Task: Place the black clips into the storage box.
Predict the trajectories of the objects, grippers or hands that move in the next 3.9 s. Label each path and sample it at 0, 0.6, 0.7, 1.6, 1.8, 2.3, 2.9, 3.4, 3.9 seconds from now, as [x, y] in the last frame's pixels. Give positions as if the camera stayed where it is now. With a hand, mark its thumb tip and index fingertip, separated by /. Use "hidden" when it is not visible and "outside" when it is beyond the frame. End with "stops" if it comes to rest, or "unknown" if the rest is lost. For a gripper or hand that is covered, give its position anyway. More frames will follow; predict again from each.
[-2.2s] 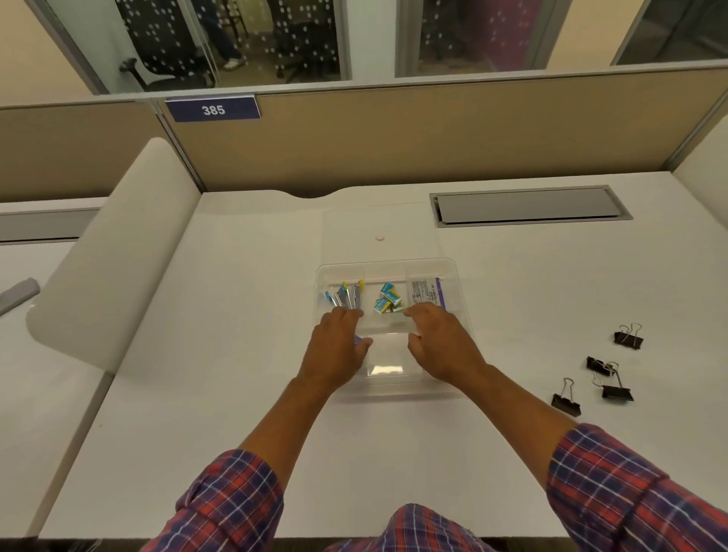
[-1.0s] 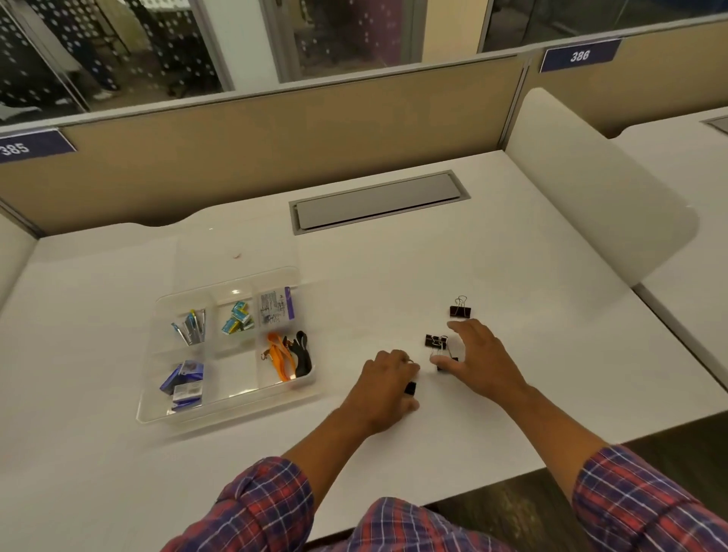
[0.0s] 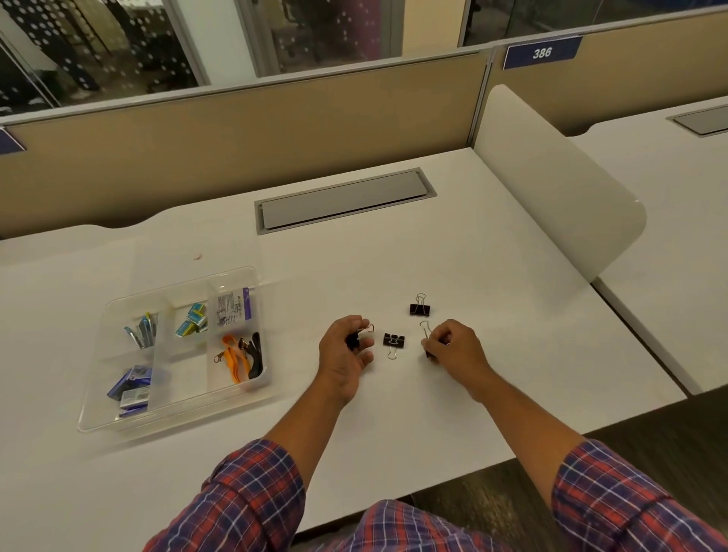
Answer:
black binder clip: [354, 340] hidden hidden [261, 339] [198, 357] hidden hidden [173, 385] [173, 385]
black binder clip: [431, 353] hidden hidden hidden hidden hidden hidden hidden [190, 368]
black binder clip: [394, 340] [394, 341] [393, 341] [292, 329] [229, 343] [206, 373] [202, 385] stops
black binder clip: [420, 308] [420, 308] [419, 309] [321, 297] [259, 310] [192, 339] [188, 358] [187, 367] [188, 361]
left hand: [364, 326]/[366, 322] [404, 358]/[396, 335] [401, 355]/[397, 338] [271, 330]/[275, 328] [207, 348]/[208, 343] [182, 379]/[188, 377] [148, 384]/[152, 386] [116, 363]/[115, 351] [113, 302]/[104, 288]
right hand: [429, 344]/[434, 339] [427, 302]/[432, 299] [423, 297]/[430, 297] [322, 280]/[323, 294] [257, 293]/[261, 306] [185, 322]/[192, 334] [176, 352]/[185, 353] [168, 353]/[176, 343] [180, 303]/[187, 288]

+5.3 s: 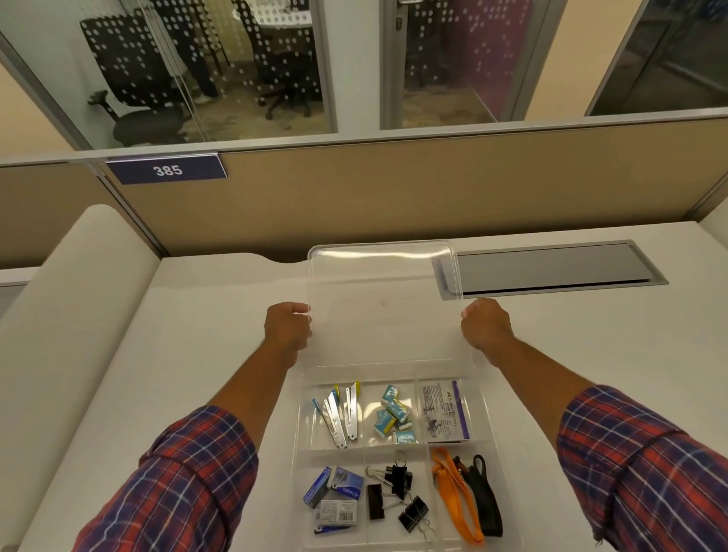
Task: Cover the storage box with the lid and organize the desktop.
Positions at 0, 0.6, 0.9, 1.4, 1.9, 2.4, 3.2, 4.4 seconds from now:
clear plastic lid: [383, 304] [384, 291] [386, 343] [399, 413] [396, 442] [397, 444] [397, 443] [398, 452]
left hand: [307, 321]/[310, 312] [285, 309]/[289, 305] [280, 340]/[284, 339] [296, 443]/[284, 409] [293, 485]/[287, 446] [301, 376]/[296, 409] [307, 364]/[310, 383] [386, 498]/[360, 440]
right hand: [469, 324]/[469, 323] [503, 280]/[478, 308] [478, 332]/[484, 329] [495, 383]/[501, 368] [490, 415]/[493, 397] [483, 371]/[479, 394] [463, 359]/[464, 365] [430, 502]/[451, 451]

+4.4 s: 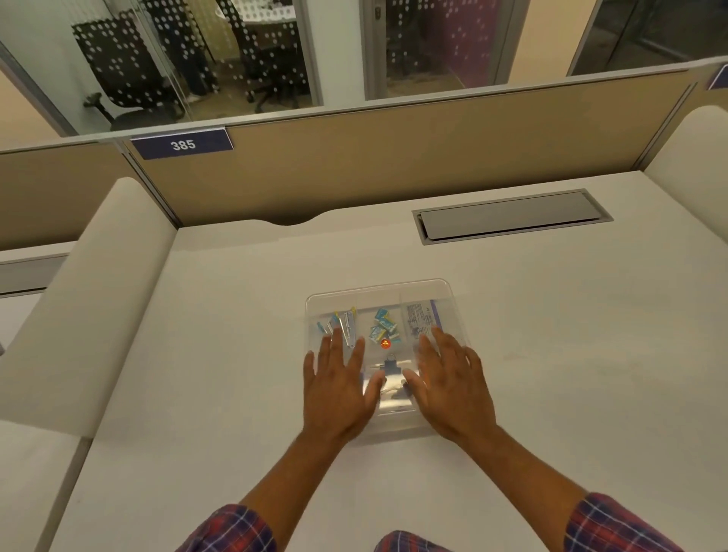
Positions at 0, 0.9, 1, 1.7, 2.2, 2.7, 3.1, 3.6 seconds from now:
clear plastic lid: [387, 345] [385, 344] [386, 344] [386, 345] [386, 344] [451, 316] [486, 298] [486, 301]
clear compartment storage box: [388, 360] [388, 360] [388, 360] [388, 360] [389, 358] [449, 330] [482, 312] [482, 316]
left hand: [379, 372]/[357, 338] [380, 315]/[358, 285] [380, 312]/[359, 284] [342, 312]/[322, 286] [304, 348]/[306, 365] [374, 318]/[384, 332] [413, 301]/[425, 313] [414, 303]/[414, 307]
right hand: [411, 371]/[427, 339] [391, 312]/[402, 283] [391, 307]/[400, 278] [426, 302]/[438, 275] [464, 331]/[467, 344] [527, 302]/[531, 314] [557, 287]/[562, 298] [558, 288]/[560, 299]

